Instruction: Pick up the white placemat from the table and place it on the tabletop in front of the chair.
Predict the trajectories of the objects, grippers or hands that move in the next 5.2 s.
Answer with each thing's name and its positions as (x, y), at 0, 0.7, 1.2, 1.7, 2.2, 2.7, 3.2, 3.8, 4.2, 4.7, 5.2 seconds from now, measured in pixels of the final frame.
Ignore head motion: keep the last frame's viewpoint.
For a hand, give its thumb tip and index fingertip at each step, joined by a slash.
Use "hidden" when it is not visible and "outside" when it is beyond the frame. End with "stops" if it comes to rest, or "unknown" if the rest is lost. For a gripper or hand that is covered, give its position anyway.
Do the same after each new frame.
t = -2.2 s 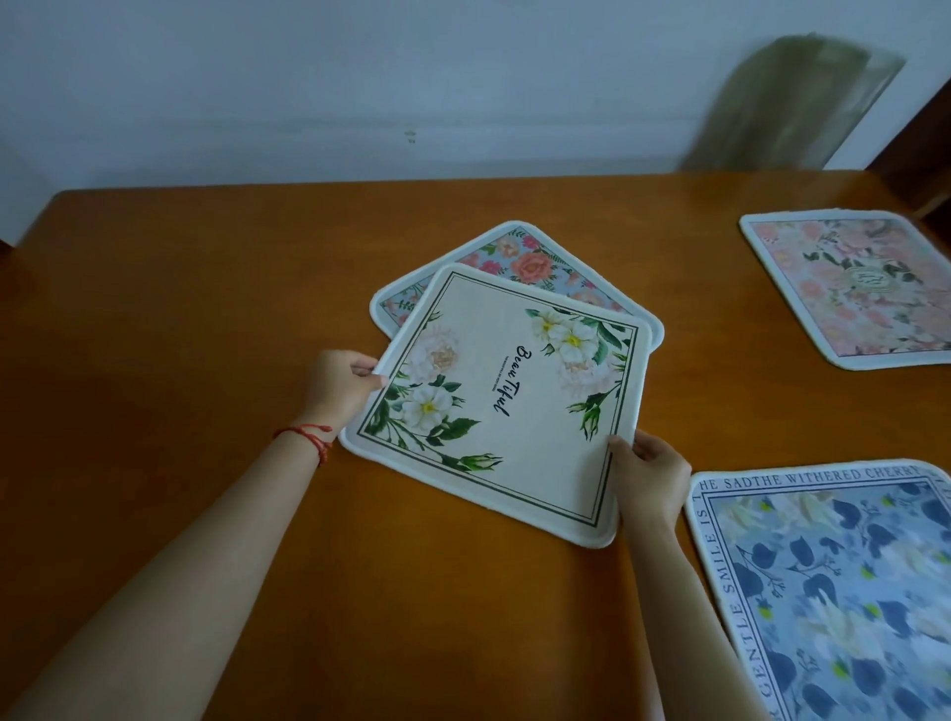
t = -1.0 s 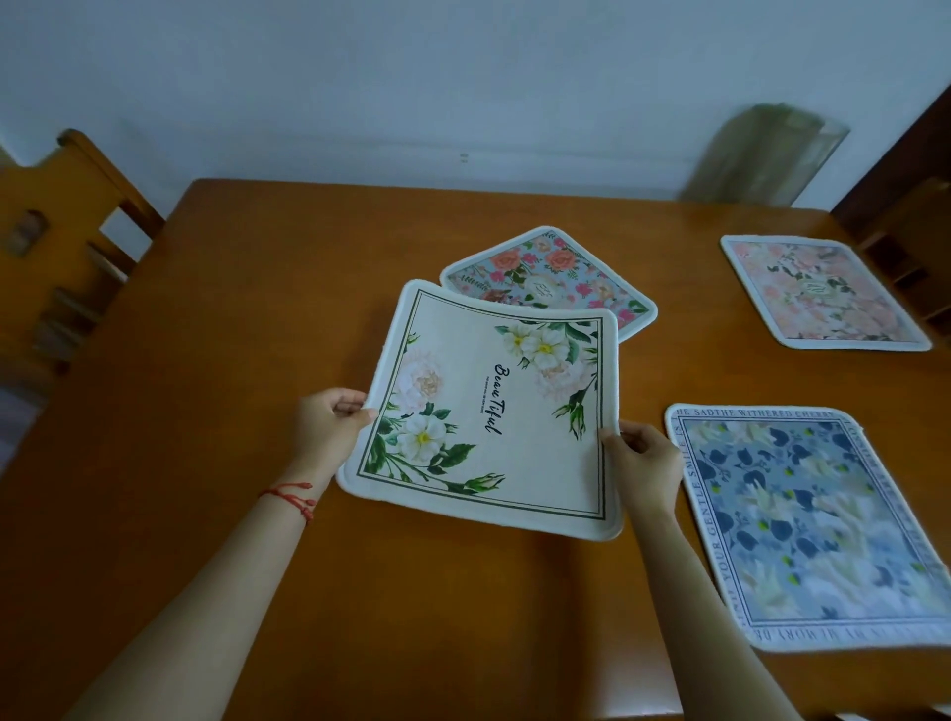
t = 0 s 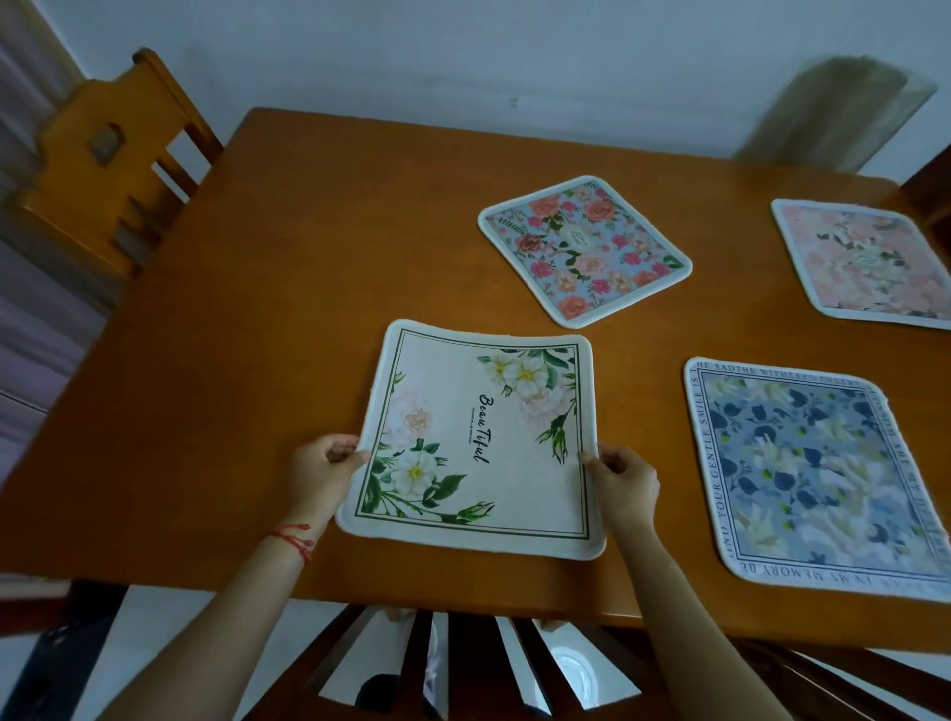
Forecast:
left hand: (367, 451)/(360, 441) (372, 422)/(369, 400) (365, 445)/(360, 424) (355, 448)/(352, 429) (397, 365)/(396, 344) (396, 368)/(395, 344) (380, 423)/(372, 399) (383, 422)/(380, 400) (377, 443)/(381, 423) (386, 438)/(381, 416) (393, 438)/(385, 414)
right hand: (586, 451)/(587, 448) (588, 438)/(595, 430) (574, 415)/(582, 404) (566, 409)/(574, 394) (586, 488)/(601, 471) (583, 483)/(587, 470) (594, 432)/(608, 413) (589, 455)/(595, 436) (587, 430)/(588, 414) (592, 439)/(591, 416) (590, 444)/(587, 418)

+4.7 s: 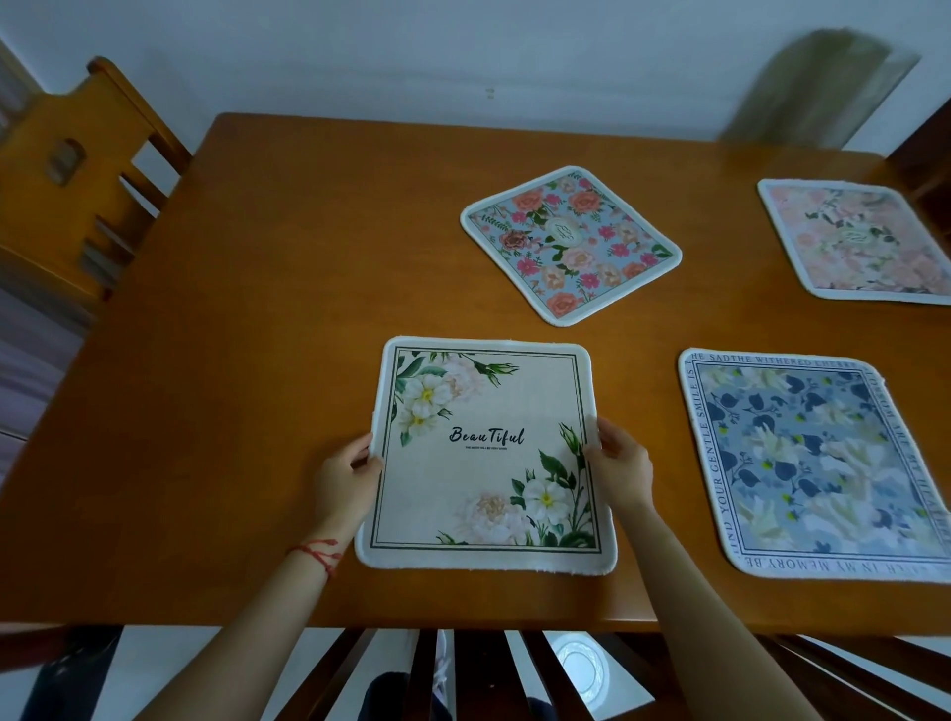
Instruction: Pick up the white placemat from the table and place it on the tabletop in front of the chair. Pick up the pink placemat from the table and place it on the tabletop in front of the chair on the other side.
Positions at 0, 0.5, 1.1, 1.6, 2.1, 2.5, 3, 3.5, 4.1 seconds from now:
left hand: (377, 454)/(371, 431) (384, 453)/(375, 428) (385, 450)/(377, 425) (399, 408)/(397, 385) (446, 379)/(444, 367) (519, 364)/(511, 357) (553, 313)/(532, 299) (531, 286)/(504, 269) (529, 279)/(515, 277)
right hand: (589, 441)/(587, 417) (588, 446)/(583, 420) (589, 443)/(584, 421) (606, 421)/(623, 401) (651, 399)/(657, 386) (716, 371)/(708, 360) (710, 307)/(708, 295) (675, 267)/(677, 250) (664, 249)/(667, 239)

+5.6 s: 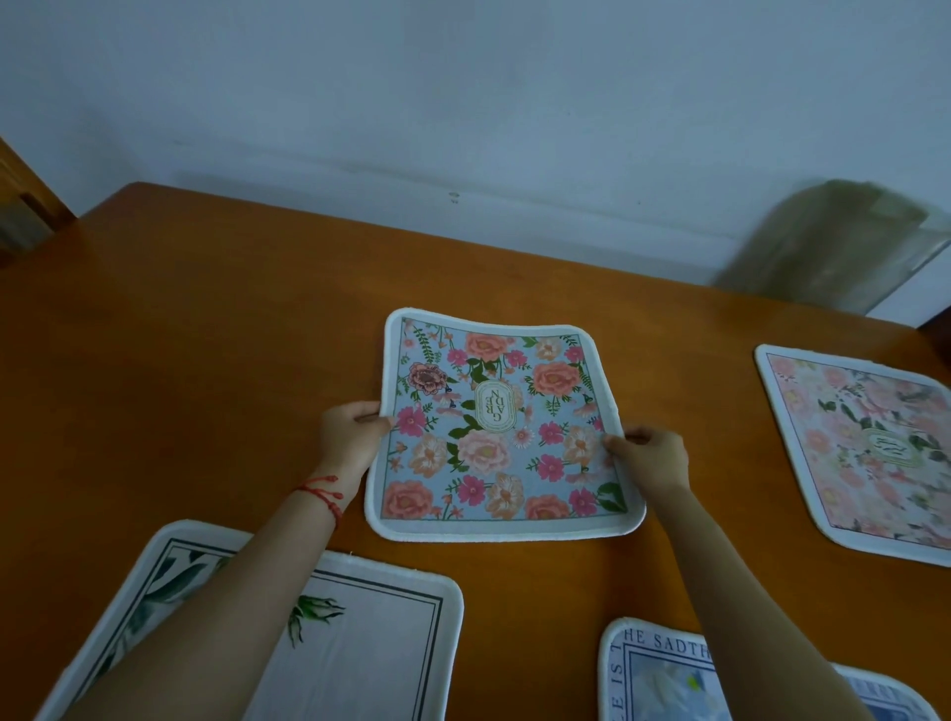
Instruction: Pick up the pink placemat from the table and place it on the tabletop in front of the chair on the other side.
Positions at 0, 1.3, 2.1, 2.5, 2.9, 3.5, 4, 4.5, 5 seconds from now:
pink rose placemat with light blue background: (496, 409) (491, 694) hidden hidden hidden hidden hidden hidden hidden
left hand: (391, 418)/(395, 409) outside/(262, 689) unknown
right hand: (604, 434)/(608, 437) outside unknown

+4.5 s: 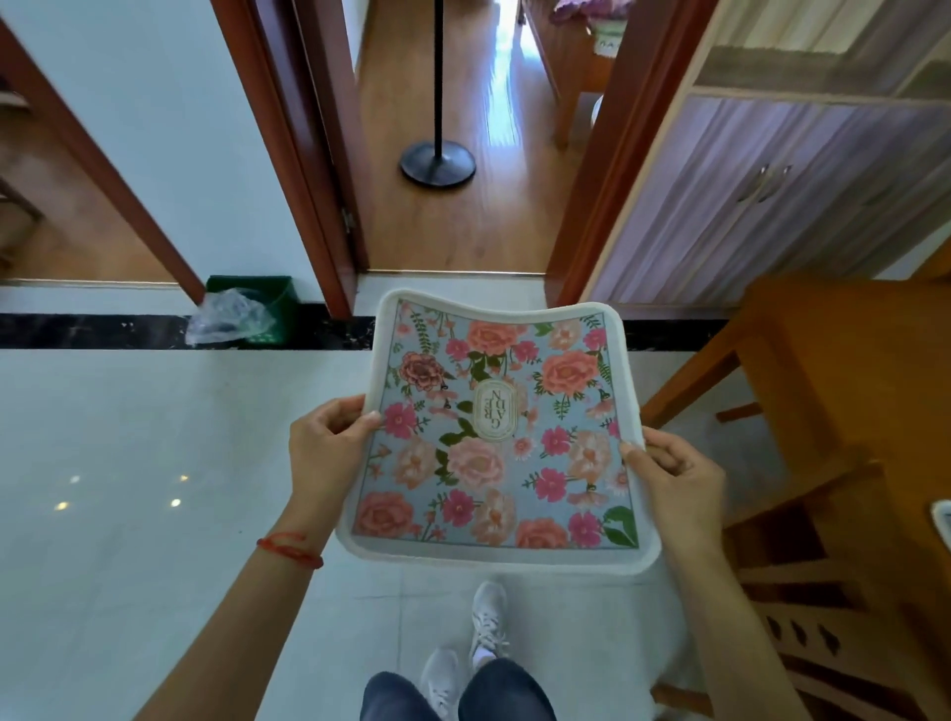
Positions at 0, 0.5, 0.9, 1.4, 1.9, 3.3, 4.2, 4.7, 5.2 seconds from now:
pink rose placemat with light blue background: (496, 410) (540, 287) (543, 222) (549, 160) (621, 137) (798, 136) (942, 134) outside outside
left hand: (379, 408)/(379, 396) (443, 287)/(445, 279) (461, 218)/(463, 211) (484, 146)/(485, 142) (567, 117)/(570, 111) (758, 109)/(767, 102) (895, 109)/(904, 106) outside outside
right hand: (626, 444)/(628, 432) (644, 308)/(644, 297) (631, 245)/(634, 234) (619, 191)/(621, 182) (680, 179)/(683, 171) (822, 185)/(828, 180) outside outside outside

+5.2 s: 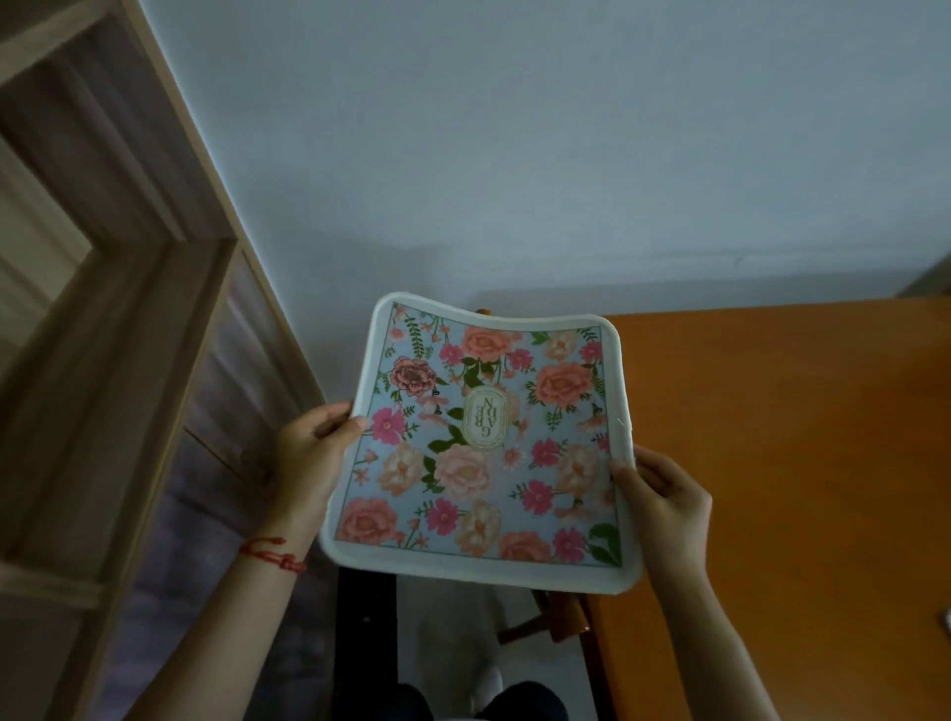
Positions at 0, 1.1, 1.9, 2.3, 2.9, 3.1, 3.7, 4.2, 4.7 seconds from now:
pink rose placemat with light blue background: (486, 419) (657, 381) (721, 438) (710, 450) stops
left hand: (365, 418)/(368, 407) (587, 323)/(594, 321) (672, 369)/(679, 365) (669, 381)/(675, 379) (658, 385)/(666, 378) (661, 393)/(672, 383) (629, 404)/(640, 390) (621, 404)/(634, 393) (698, 400)/(706, 390)
right hand: (612, 462)/(614, 450) (723, 483)/(735, 478) (749, 547)/(766, 549) (729, 547)/(745, 554) (737, 578)/(766, 598) (733, 564)/(770, 588) (774, 540)/(814, 560) (788, 539)/(817, 554) (726, 565)/(749, 583)

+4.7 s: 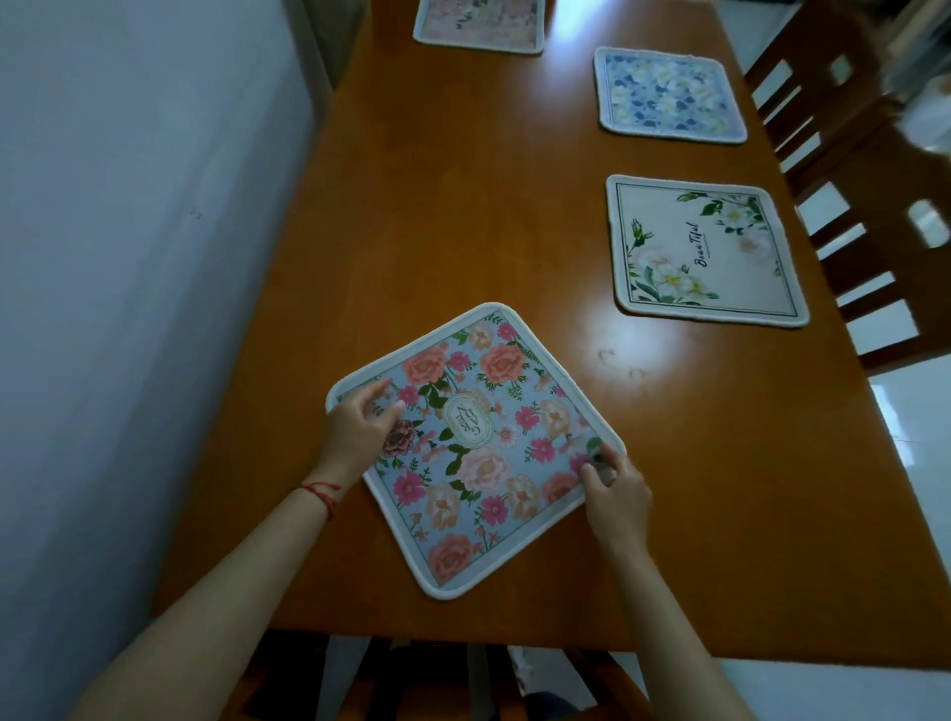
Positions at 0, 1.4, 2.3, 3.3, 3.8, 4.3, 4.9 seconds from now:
pink rose placemat with light blue background: (470, 422) (470, 430) (472, 430) (467, 432) (463, 439) (469, 441) (474, 439)
left hand: (404, 400)/(389, 376) (387, 442)/(369, 420) (407, 412)/(394, 384) (397, 387)/(383, 356) (372, 445)/(349, 417) (364, 445)/(346, 417) (372, 455)/(356, 425)
right hand: (580, 464)/(593, 445) (577, 392)/(588, 378) (576, 413)/(592, 393) (597, 452)/(622, 433) (575, 389)/(595, 365) (577, 419)/(588, 391) (568, 423)/(582, 393)

